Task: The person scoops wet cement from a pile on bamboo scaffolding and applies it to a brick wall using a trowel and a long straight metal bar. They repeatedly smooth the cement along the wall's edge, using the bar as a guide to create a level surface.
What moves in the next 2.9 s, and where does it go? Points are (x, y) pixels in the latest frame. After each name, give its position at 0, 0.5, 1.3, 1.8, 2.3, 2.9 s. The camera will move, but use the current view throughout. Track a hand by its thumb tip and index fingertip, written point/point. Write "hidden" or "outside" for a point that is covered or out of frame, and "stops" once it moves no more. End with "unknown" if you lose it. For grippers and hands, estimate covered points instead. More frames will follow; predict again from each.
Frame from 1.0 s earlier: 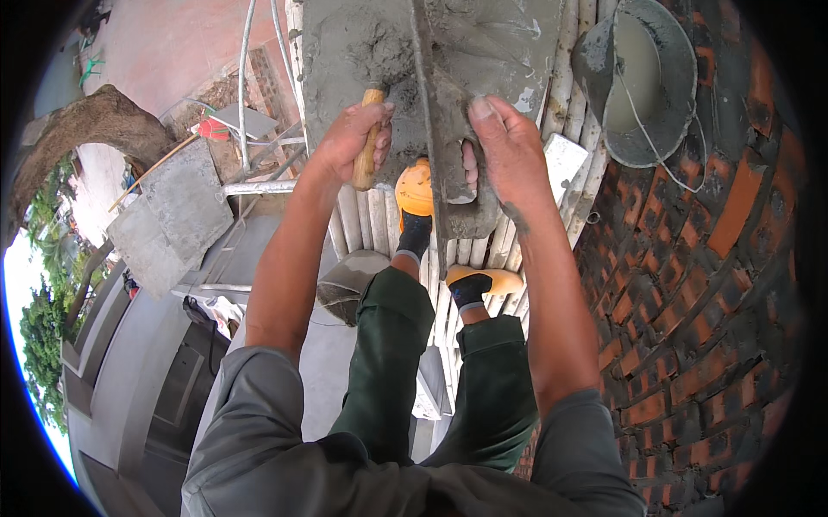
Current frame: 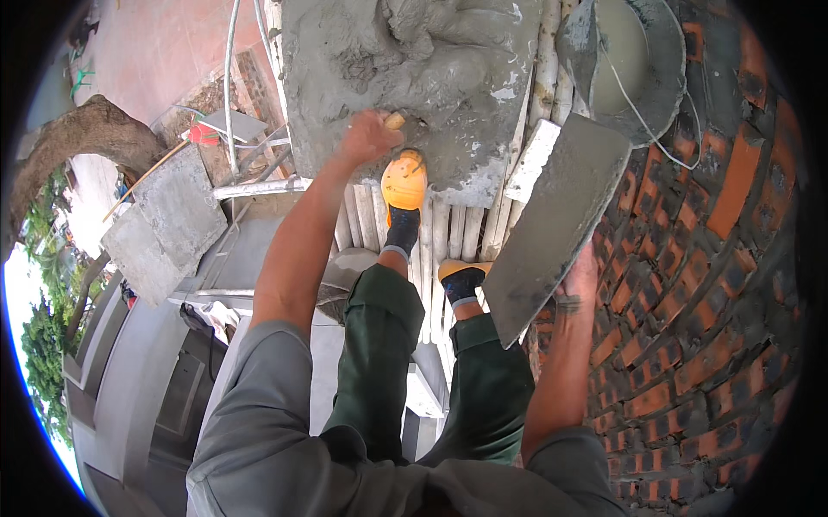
wooden-handled trowel: (402, 124) (353, 180) (347, 63) (373, 84) (311, 75) (345, 84)
rectangular plastering float: (559, 226) (561, 239) (555, 225) (545, 235) (545, 239) (534, 247)
left hand: (400, 135)/(389, 129) (307, 193)/(304, 189) (305, 101)/(296, 101) (353, 97)/(347, 94) (319, 130)/(316, 134) (359, 108)/(352, 111)
right hand: (585, 225)/(561, 215) (585, 240)/(564, 232) (576, 226)/(558, 224) (565, 232)/(549, 230) (562, 238)/(546, 236) (558, 244)/(536, 241)

